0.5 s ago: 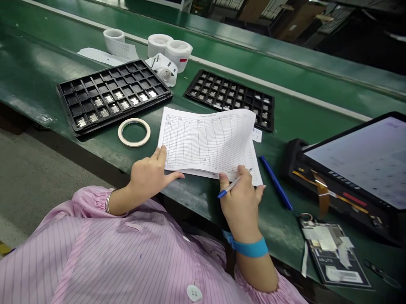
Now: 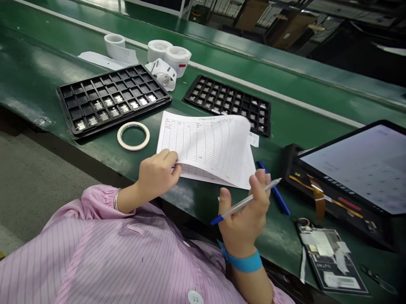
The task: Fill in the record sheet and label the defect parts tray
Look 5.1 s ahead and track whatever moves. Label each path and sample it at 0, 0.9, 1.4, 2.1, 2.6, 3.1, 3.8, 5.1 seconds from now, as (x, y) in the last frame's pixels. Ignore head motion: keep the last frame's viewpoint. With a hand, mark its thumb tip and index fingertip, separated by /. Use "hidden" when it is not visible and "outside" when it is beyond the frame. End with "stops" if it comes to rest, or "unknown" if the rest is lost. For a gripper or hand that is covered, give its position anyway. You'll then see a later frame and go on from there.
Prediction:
clear ballpoint pen with blue end: (246, 201) (216, 194) (205, 177) (208, 180) (208, 181) (210, 182) stops
left hand: (173, 161)/(173, 163) (148, 185)/(138, 196) (165, 197)/(167, 182) stops
right hand: (221, 189)/(249, 172) (201, 180)/(199, 165) (174, 160)/(183, 169) (176, 166)/(181, 177) (176, 166)/(182, 179) (178, 167)/(183, 179) (177, 168)/(182, 180) (180, 166)/(184, 180)

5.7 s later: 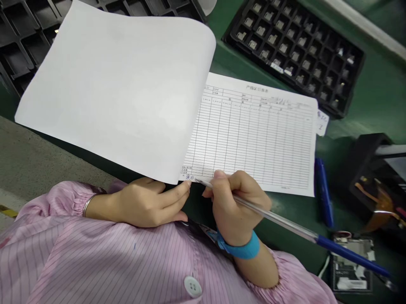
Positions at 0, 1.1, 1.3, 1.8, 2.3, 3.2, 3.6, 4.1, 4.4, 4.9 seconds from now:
clear ballpoint pen with blue end: (289, 225) (305, 204) (287, 211) (286, 221) (292, 213) (299, 209) (300, 209) stops
left hand: (182, 215)/(187, 192) (183, 215)/(188, 194) (204, 217)/(208, 198) (242, 178)/(241, 150) (228, 206)/(236, 187) (227, 214)/(234, 201) (225, 213)/(234, 201) (227, 212)/(217, 208) (229, 213)/(216, 209) (228, 212)/(215, 211)
right hand: (216, 172)/(218, 196) (298, 184)/(315, 164) (270, 193)/(295, 172) (271, 205)/(295, 180) (274, 199)/(293, 173) (278, 193)/(302, 168) (277, 193)/(301, 169) (278, 194)/(303, 169) (277, 193)/(304, 169) (280, 196)/(304, 168)

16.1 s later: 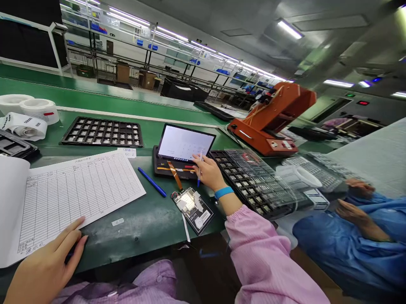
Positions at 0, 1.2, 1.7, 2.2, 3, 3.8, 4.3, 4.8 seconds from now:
clear ballpoint pen with blue end: (200, 169) hidden (110, 193) (112, 192) (113, 194) stops

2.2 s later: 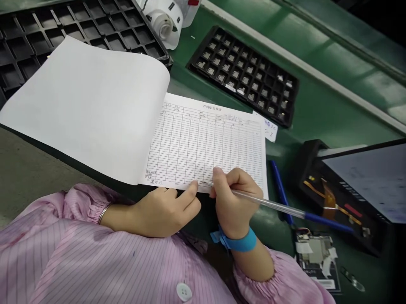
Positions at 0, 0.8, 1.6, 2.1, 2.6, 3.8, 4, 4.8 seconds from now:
clear ballpoint pen with blue end: (276, 206) (275, 210) (275, 210) (283, 212) (279, 212) (279, 212) (290, 212) (296, 217)
left hand: (188, 206)/(186, 204) (188, 207)/(187, 204) (189, 206)/(187, 203) (188, 207)/(187, 205) (188, 207)/(188, 205) (188, 207)/(187, 204) (187, 206)/(187, 205) (155, 229)/(167, 228)
right hand: (215, 169)/(224, 194) (216, 171)/(221, 195) (216, 171)/(220, 193) (221, 172)/(226, 196) (218, 173)/(223, 196) (218, 173)/(223, 196) (236, 170)/(234, 193) (262, 173)/(242, 182)

